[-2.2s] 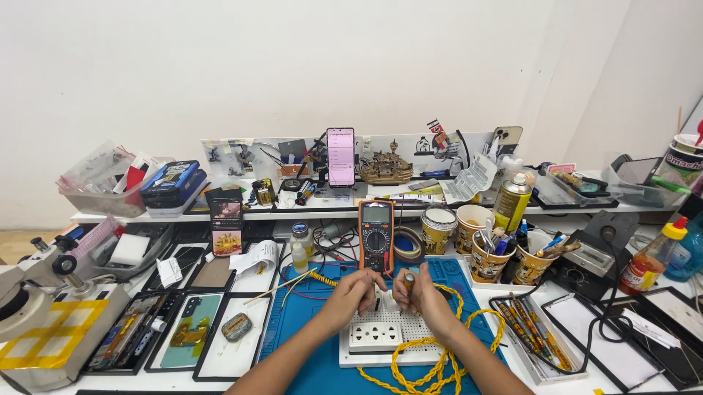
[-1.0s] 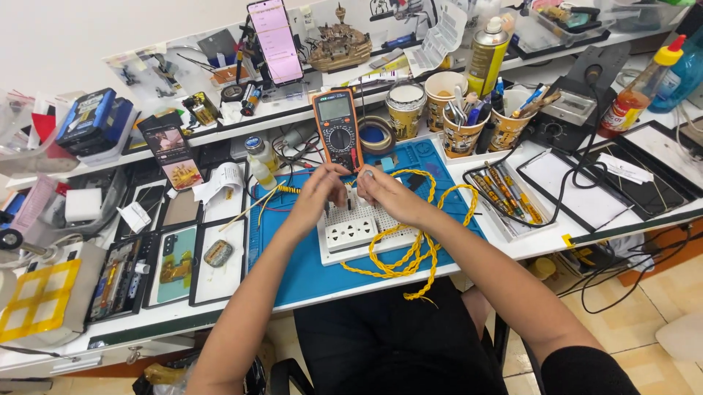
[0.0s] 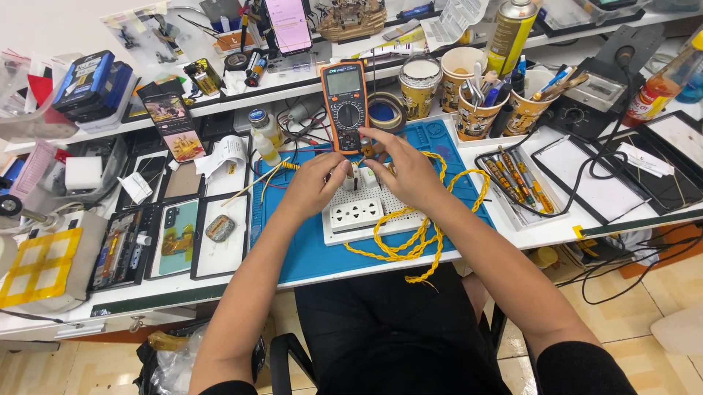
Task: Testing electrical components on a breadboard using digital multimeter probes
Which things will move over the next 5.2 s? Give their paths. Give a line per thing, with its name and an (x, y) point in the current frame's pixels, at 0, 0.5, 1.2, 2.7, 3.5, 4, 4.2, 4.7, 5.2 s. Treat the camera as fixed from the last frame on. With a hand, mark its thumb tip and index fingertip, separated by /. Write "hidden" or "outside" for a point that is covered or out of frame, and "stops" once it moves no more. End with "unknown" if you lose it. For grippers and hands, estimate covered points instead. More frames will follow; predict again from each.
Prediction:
amber-handled screwdriver with silver cap: (366, 155) (367, 154) (389, 155) (374, 166) (367, 156) (368, 161) stops
left hand: (349, 159)/(347, 175) (338, 152)/(336, 173) (335, 151)/(336, 174) (331, 154)/(328, 159) (335, 159)/(335, 149) (340, 170)/(353, 146) (327, 178)/(343, 141) (326, 160)/(340, 142) (337, 180)/(340, 143)
right hand: (367, 162)/(364, 130) (365, 166)/(363, 137) (372, 154)/(375, 128) (362, 173)/(364, 155) (366, 168)/(359, 132) (363, 169)/(355, 146) (370, 175)/(354, 143) (365, 172)/(354, 154) (364, 172)/(356, 155)

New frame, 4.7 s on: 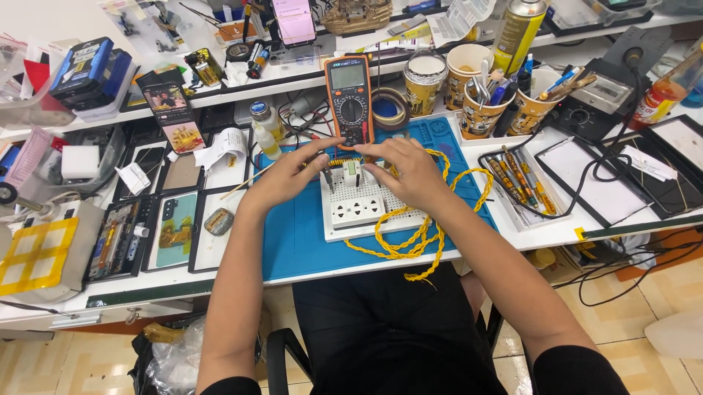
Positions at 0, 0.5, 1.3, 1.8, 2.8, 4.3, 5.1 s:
left hand: (329, 154)/(343, 136) (339, 174)/(343, 137) (337, 170)/(350, 141) (341, 171)/(350, 144) (340, 171)/(347, 141) (334, 153)/(351, 151) (352, 161)/(352, 177)

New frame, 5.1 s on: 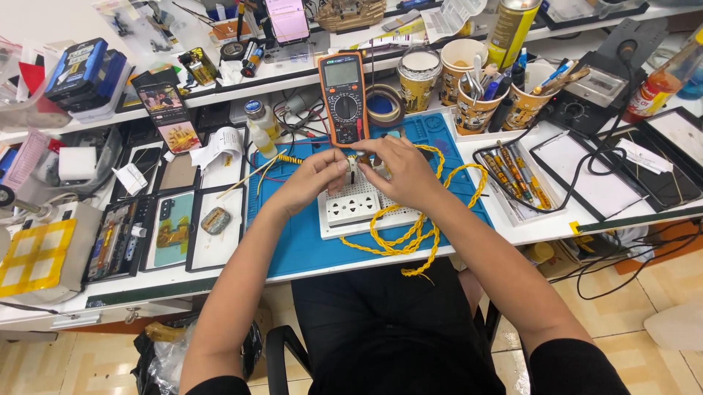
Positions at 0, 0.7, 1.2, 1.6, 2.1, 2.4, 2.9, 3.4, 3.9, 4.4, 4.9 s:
left hand: (348, 159)/(348, 175) (316, 134)/(328, 154) (323, 143)/(327, 139) (318, 141)/(332, 147) (335, 154)/(347, 162) (304, 133)/(324, 148) (303, 135)/(326, 151) (336, 147)/(328, 177) (335, 147)/(327, 175) (339, 148)/(330, 177) (346, 156)/(336, 183)
right hand: (361, 165)/(353, 146) (359, 167)/(350, 147) (359, 168)/(351, 146) (360, 169)/(351, 144) (357, 170)/(347, 146) (358, 171)/(348, 146) (356, 168)/(351, 147) (386, 132)/(388, 162) (362, 154)/(370, 160) (391, 131)/(378, 163) (351, 182)/(369, 165)

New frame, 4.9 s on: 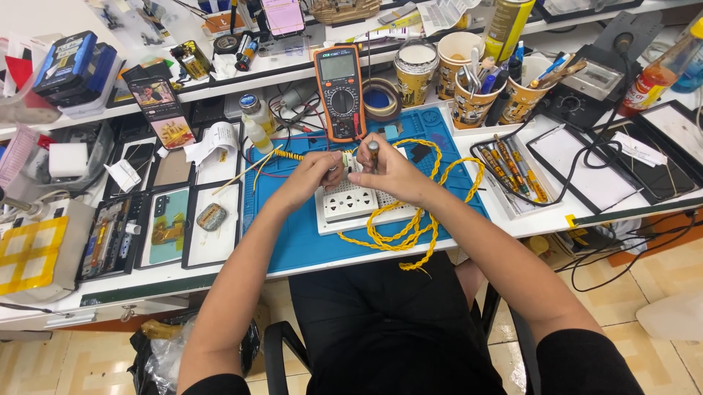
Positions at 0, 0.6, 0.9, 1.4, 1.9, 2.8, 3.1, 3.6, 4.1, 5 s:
left hand: (342, 152)/(333, 179) (339, 142)/(350, 153) (343, 150)/(349, 148) (336, 140)/(348, 140) (308, 130)/(330, 134) (314, 133)/(330, 136) (310, 130)/(331, 136) (306, 129)/(323, 135) (313, 131)/(330, 140) (314, 133)/(333, 138)
right hand: (348, 178)/(366, 160) (350, 173)/(368, 159) (350, 172)/(367, 162) (350, 167)/(366, 162) (353, 163)/(366, 163) (351, 167)/(365, 165) (350, 167)/(366, 164) (362, 160)/(360, 142) (359, 159)/(352, 135) (359, 160)/(355, 126)

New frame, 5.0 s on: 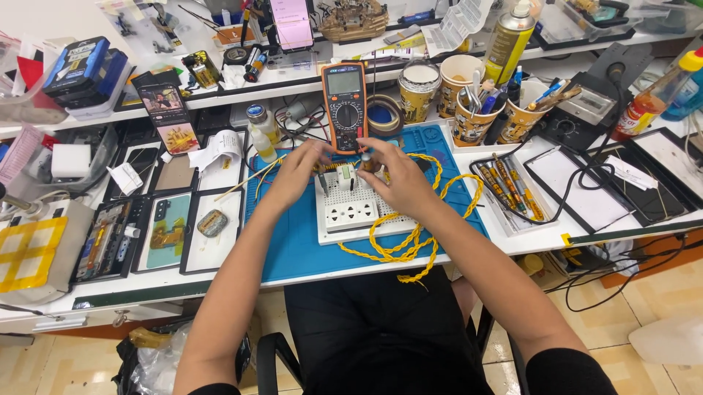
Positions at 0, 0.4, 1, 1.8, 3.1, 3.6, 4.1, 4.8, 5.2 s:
left hand: (320, 144)/(337, 150) (317, 142)/(336, 155) (332, 152)/(342, 164) (309, 140)/(332, 149) (347, 160)/(334, 188) (314, 142)/(329, 157) (348, 166)/(353, 183) (345, 164)/(353, 160) (350, 160)/(355, 154)
right hand: (363, 172)/(361, 139) (365, 171)/(361, 141) (365, 172)/(360, 143) (361, 171)/(358, 142) (356, 174)/(371, 175) (381, 147)/(370, 180) (352, 182)/(367, 179) stops

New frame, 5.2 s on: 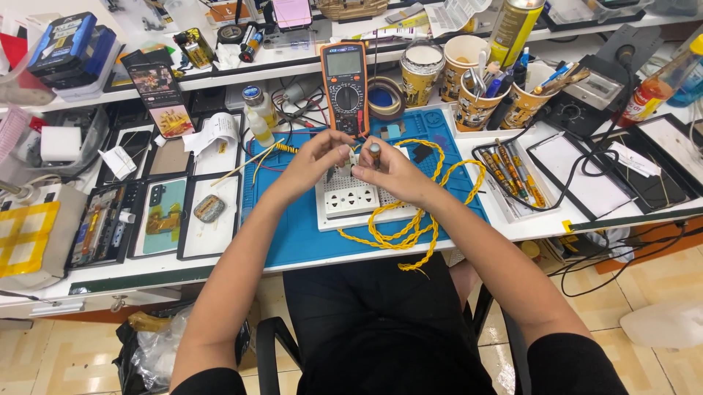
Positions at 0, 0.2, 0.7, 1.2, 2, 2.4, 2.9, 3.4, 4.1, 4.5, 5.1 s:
amber-handled screwdriver with silver cap: (376, 160) (376, 161) (375, 163) (376, 163) (376, 163) (376, 160) (381, 152) (371, 155) (372, 145) stops
left hand: (350, 145)/(356, 139) (325, 129)/(331, 126) (335, 136)/(351, 149) (319, 132)/(338, 142) (324, 131)/(342, 143) (327, 132)/(344, 139) (346, 147)/(355, 146) (343, 143)/(355, 152) (315, 125)/(333, 139) (333, 137)/(345, 140) (324, 130)/(340, 147)
right hand: (351, 169)/(368, 166) (351, 170)/(368, 166) (351, 173)/(368, 167) (351, 172)/(369, 168) (351, 173)/(370, 168) (352, 169)/(367, 165) (363, 158)/(369, 148) (364, 167)/(353, 140) (371, 151)/(366, 119) (371, 146)/(373, 115) (371, 154)/(368, 123)

